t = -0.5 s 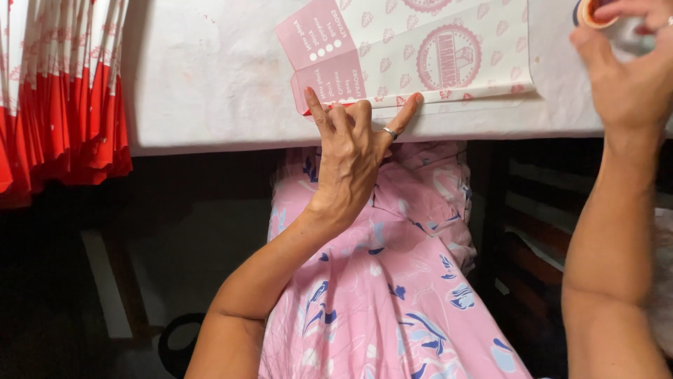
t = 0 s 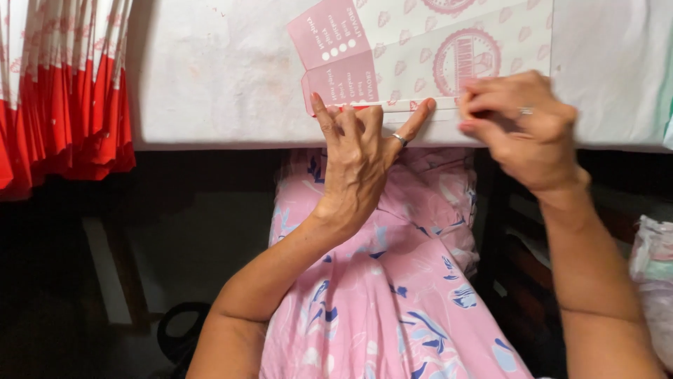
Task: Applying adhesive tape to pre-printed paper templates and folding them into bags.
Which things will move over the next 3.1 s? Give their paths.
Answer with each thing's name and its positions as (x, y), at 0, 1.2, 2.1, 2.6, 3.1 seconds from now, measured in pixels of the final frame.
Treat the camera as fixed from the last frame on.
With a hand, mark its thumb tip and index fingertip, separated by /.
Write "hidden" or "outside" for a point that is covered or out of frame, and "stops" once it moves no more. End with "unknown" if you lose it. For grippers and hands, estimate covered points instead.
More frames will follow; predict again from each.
small orange tape roll: (470, 106) (394, 114) hidden hidden (250, 101)
left hand: (353, 130)/(435, 107) (381, 140)/(358, 111) (358, 120)/(345, 102) (376, 114)/(362, 95) (305, 131)/(308, 90)
right hand: (456, 118)/(470, 110) (376, 127)/(386, 96) (413, 112)/(413, 110) (412, 113)/(410, 109) (408, 99)/(417, 110)

